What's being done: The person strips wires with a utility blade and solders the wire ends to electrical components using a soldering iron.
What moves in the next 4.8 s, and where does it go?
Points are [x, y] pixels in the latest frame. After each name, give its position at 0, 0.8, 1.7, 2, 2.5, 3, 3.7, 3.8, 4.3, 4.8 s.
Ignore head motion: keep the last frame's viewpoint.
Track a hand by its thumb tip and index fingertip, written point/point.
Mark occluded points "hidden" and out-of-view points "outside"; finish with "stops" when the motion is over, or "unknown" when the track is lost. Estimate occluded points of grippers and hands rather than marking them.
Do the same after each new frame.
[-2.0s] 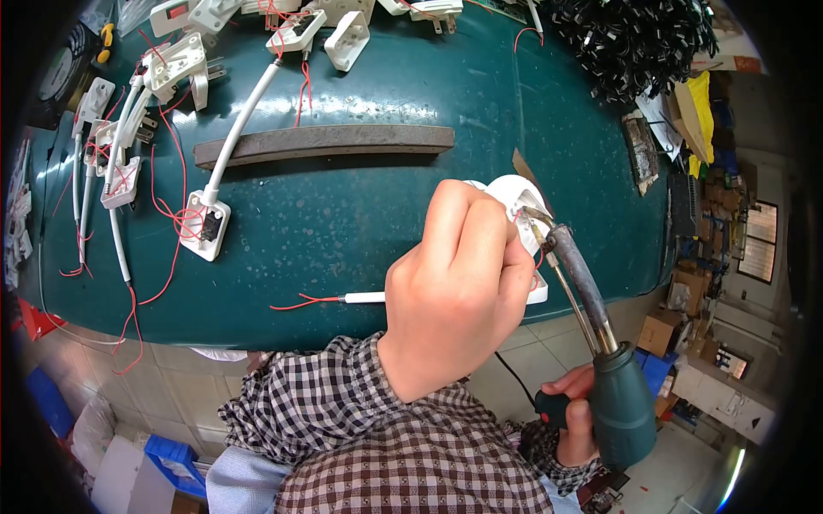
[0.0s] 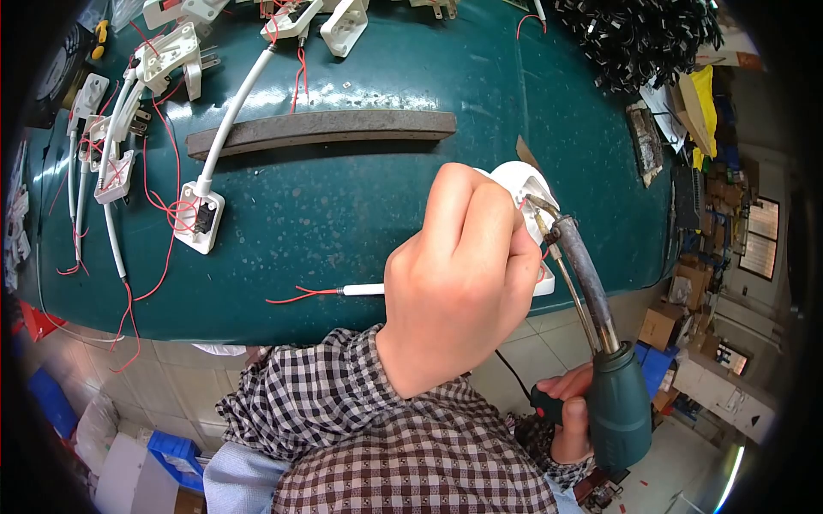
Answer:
green soldering gun: [615, 379] [665, 359] [645, 221] [653, 243] stops
white plug switch assembly with stem and red wires: hidden [526, 262] [532, 266] [531, 281] [529, 273] [499, 247] [506, 277] [502, 293] [452, 319] [359, 337]
right hand: [559, 401]/[572, 378] [643, 380]/[640, 324] [659, 217]/[647, 204] [674, 230]/[655, 222] [582, 259]/[616, 157] [530, 265]/[524, 179] [541, 273]/[556, 199] [546, 294]/[565, 219] [512, 319]/[530, 236] [408, 400]/[442, 292]

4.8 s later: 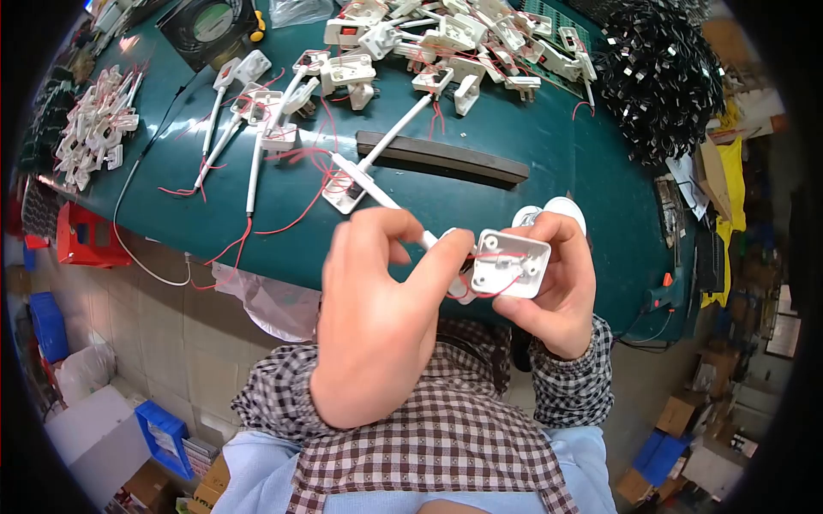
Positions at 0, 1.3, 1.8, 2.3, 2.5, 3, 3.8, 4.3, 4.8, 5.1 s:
white plug switch assembly with stem and red wires: [469, 267] [350, 263] [123, 123] [124, 123] [131, 126] [127, 134] stops
left hand: [412, 287]/[453, 237] [347, 298]/[330, 226] [123, 138]/[118, 114] [123, 139]/[116, 115] [125, 141]/[119, 121] [113, 163]/[109, 111] [385, 353]/[384, 341] [396, 339]/[396, 336] [354, 333]/[376, 314] outside
right hand: [497, 307]/[527, 231] [394, 309]/[419, 179] [410, 290]/[394, 241] [398, 284]/[386, 237] [405, 298]/[393, 242] [499, 315]/[486, 253] [633, 234]/[617, 204] [633, 226]/[618, 203] [641, 223]/[618, 201] [636, 225]/[612, 204]

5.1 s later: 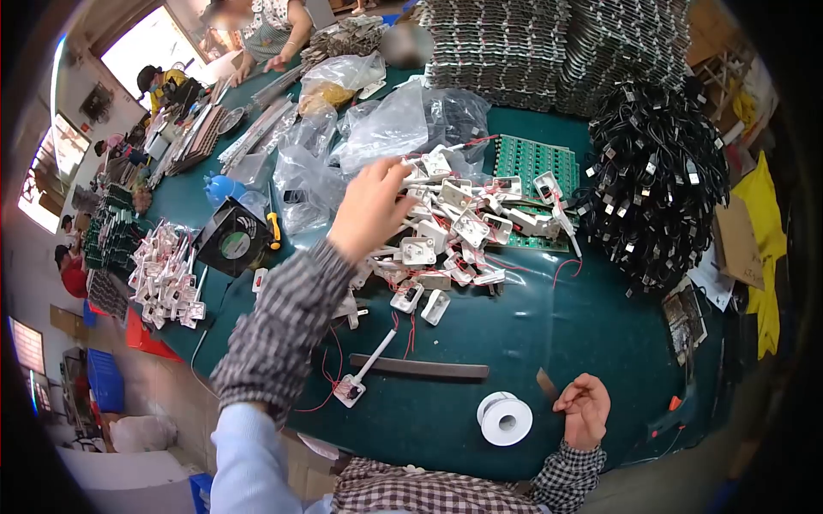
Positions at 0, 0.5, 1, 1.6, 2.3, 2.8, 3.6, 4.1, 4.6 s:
white plug switch assembly with stem and red wires: [387, 183] [385, 190] [387, 263] [458, 449] [450, 449] [431, 453] [413, 450] [416, 441] [414, 428]
left hand: [411, 196]/[411, 166] [399, 201]/[388, 177] [382, 260]/[404, 257] [443, 435]/[480, 432] [429, 454]/[465, 421] [428, 473]/[441, 413] [432, 471]/[427, 418] [429, 464]/[436, 412] [428, 446]/[436, 404]
right hand: [590, 403]/[577, 378] [584, 402]/[570, 377] [571, 407]/[566, 380] [527, 424]/[515, 412] [472, 480]/[498, 437] [485, 478]/[502, 435] [456, 437]/[461, 416] [446, 436]/[445, 417] [430, 430]/[429, 422]

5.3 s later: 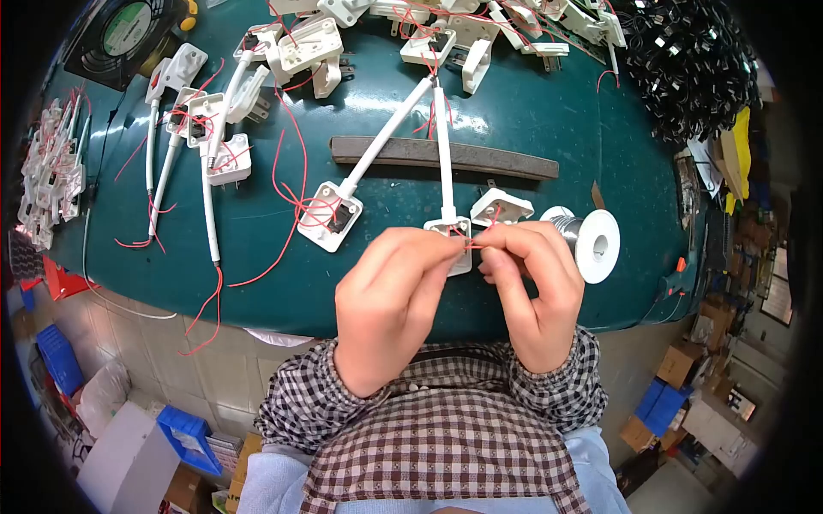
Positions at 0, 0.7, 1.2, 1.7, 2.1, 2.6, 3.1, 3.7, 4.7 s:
green soldering gun: [682, 279] [682, 279] [682, 279] [682, 279] [682, 279] [682, 279] [682, 279] [681, 280] [672, 329]
left hand: [446, 258]/[457, 240] [442, 254]/[443, 242] [438, 261]/[440, 248] [444, 262]/[444, 253] [440, 266]/[442, 254] [445, 265]/[447, 252] [434, 262]/[440, 253] stops
right hand: [486, 257]/[488, 235] [492, 243]/[494, 228] [492, 234]/[493, 219] [481, 247]/[486, 231] [473, 265]/[471, 241] [473, 260]/[480, 237] [484, 272]/[492, 254] [680, 266]/[668, 288] [658, 368]/[638, 314]

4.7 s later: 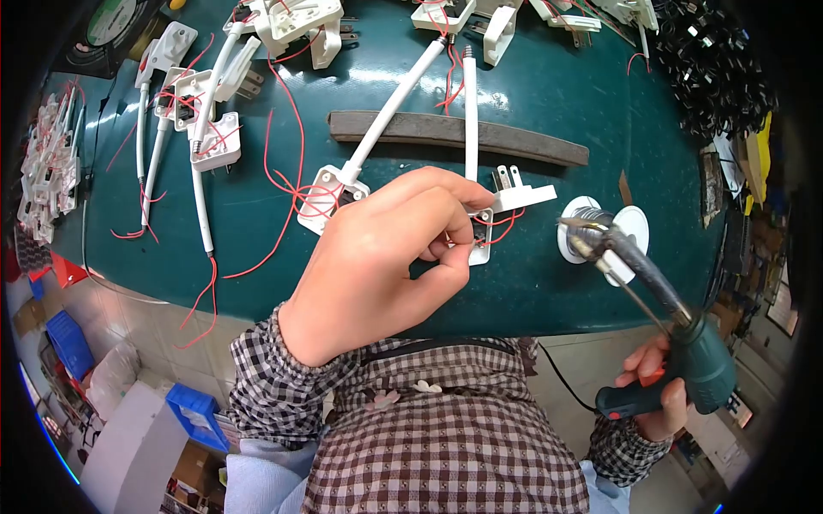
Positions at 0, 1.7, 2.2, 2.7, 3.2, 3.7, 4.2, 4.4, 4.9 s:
green soldering gun: [694, 347] [650, 336] [645, 335] [648, 336] [640, 335] [654, 335] [697, 338] [714, 333] [704, 330]
white plug switch assembly with stem and red wires: [478, 234] [477, 229] [477, 229] [477, 229] [477, 229] [477, 230] [479, 231] [483, 232] [451, 248]
left hand: [450, 247]/[454, 242] [447, 245]/[453, 242] [447, 246]/[453, 244] [448, 246]/[453, 243] [446, 246]/[454, 242] [447, 247]/[455, 244] [450, 247]/[458, 246] [453, 247]/[460, 243] [415, 261]/[420, 255]
right hand: [676, 388]/[659, 323] [625, 386]/[611, 330] [622, 379]/[604, 335] [627, 388]/[611, 327] [621, 381]/[602, 337] [634, 388]/[611, 331] [689, 378]/[661, 332] [711, 359]/[690, 323] [710, 330]/[701, 309]

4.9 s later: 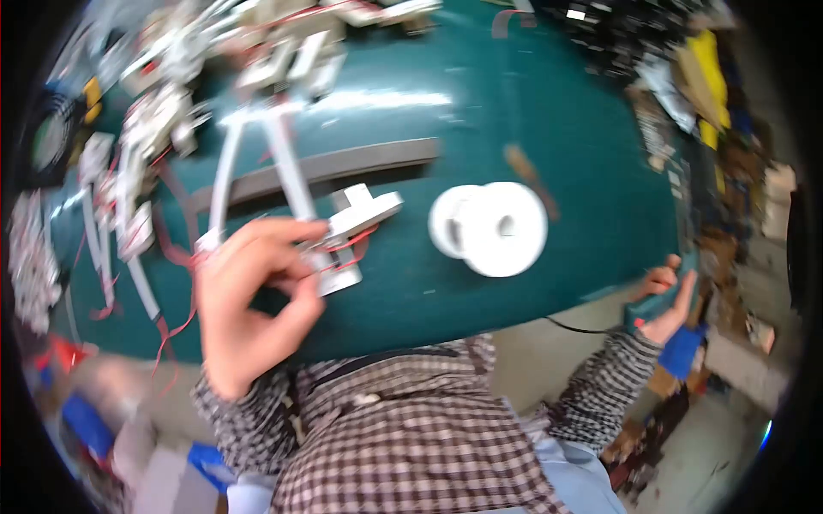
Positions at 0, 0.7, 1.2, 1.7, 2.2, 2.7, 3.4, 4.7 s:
green soldering gun: [682, 276] [676, 244] [679, 241] [678, 246] [679, 250] [681, 247] [679, 247] hidden
white plug switch assembly with stem and red wires: [332, 263] [345, 247] [343, 239] [352, 293] [313, 331] [233, 342] [155, 374] hidden
left hand: [304, 280]/[301, 275] [350, 291]/[329, 252] [367, 267]/[333, 225] [395, 313]/[269, 262] [383, 367]/[220, 247] [303, 380]/[155, 265] [209, 384]/[93, 335] unknown
right hand: [691, 274]/[673, 256] [685, 247]/[669, 229] stops

